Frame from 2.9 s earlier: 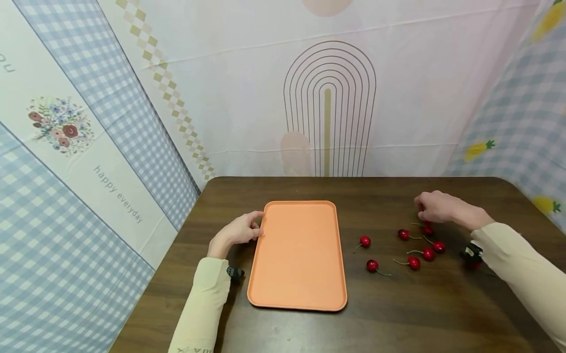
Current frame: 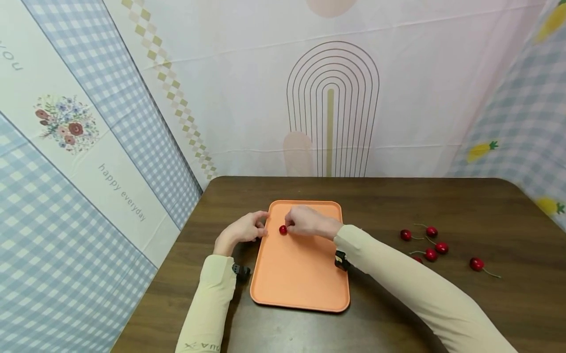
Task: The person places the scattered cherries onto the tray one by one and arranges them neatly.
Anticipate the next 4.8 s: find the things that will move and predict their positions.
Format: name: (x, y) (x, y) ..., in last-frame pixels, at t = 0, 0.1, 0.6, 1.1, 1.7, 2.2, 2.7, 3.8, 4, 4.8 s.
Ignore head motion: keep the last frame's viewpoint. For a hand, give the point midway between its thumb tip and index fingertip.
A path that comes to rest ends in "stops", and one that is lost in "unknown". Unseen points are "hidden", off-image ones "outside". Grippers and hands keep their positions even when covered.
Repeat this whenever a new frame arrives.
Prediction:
red cherry with stem: (432, 231) (432, 231) (432, 231) (432, 231) (432, 231) (432, 231) (432, 231) (432, 231) (428, 229) (417, 223)
right hand: (290, 230) (291, 231) (292, 235) (301, 232) (332, 222) (364, 214) (389, 209) (424, 224) unknown

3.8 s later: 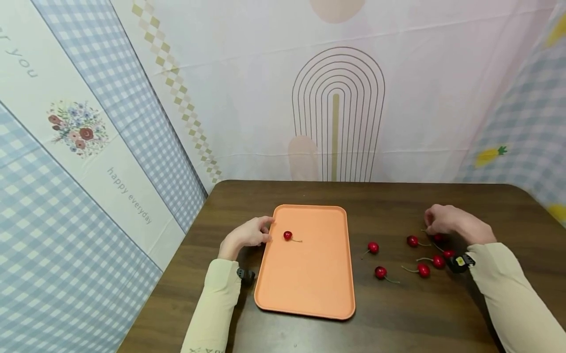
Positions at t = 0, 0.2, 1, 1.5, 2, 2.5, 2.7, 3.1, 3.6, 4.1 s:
red cherry with stem: (438, 237) (434, 235) (423, 229) (383, 220) (343, 223) (320, 229) (317, 235) (315, 235) (312, 236) (310, 236)

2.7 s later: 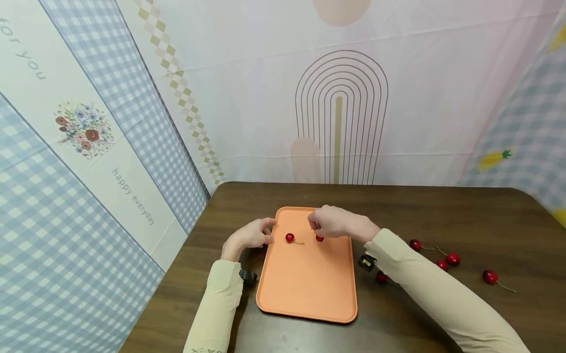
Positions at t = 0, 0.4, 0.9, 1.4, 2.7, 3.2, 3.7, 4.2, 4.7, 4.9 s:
red cherry with stem: hidden hidden hidden hidden hidden (370, 251) (377, 250) (368, 241) (342, 231) (338, 232)
right hand: (318, 231) (307, 243) (305, 249) (321, 238) (367, 257) (374, 258) (386, 257) (381, 254) (355, 244) (350, 245)

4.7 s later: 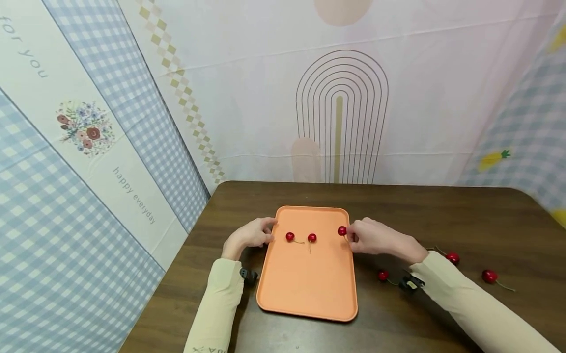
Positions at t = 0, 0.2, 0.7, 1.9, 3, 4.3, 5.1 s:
red cherry with stem: (342, 230) (338, 231) (333, 239) stops
red cherry with stem: (383, 276) (383, 276) (383, 276) (383, 276) (383, 274) (362, 252) (320, 239)
right hand: (355, 243) (350, 245) (344, 251) (384, 262) (403, 285) (380, 264) (339, 249)

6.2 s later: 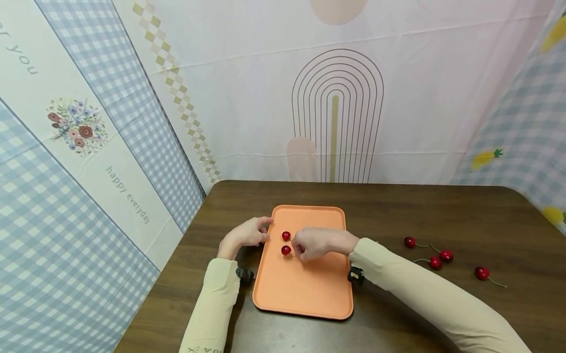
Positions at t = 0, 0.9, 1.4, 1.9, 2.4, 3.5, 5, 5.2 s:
red cherry with stem: hidden hidden hidden hidden hidden hidden (402, 266) (389, 261)
right hand: (305, 256) (304, 256) (309, 241) (338, 229) (370, 235) (401, 267) (392, 253) (385, 250)

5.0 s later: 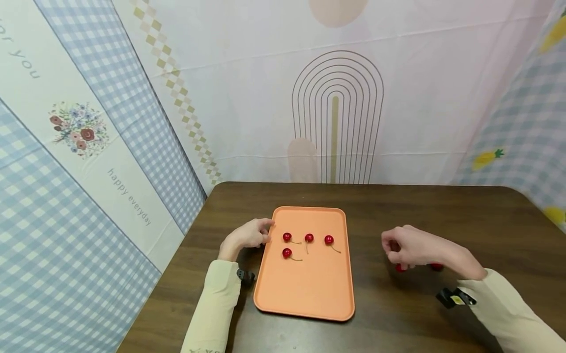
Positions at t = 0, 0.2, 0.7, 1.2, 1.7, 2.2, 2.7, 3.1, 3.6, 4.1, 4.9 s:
red cherry with stem: (402, 267) (389, 262) (358, 251) (326, 252) (313, 257) (307, 265) (308, 260) (307, 257) (312, 250) stops
right hand: (393, 254) (385, 251) (358, 242) (327, 245) (317, 250) (327, 264) (328, 263) (328, 261) (328, 258) (349, 237) (401, 225)

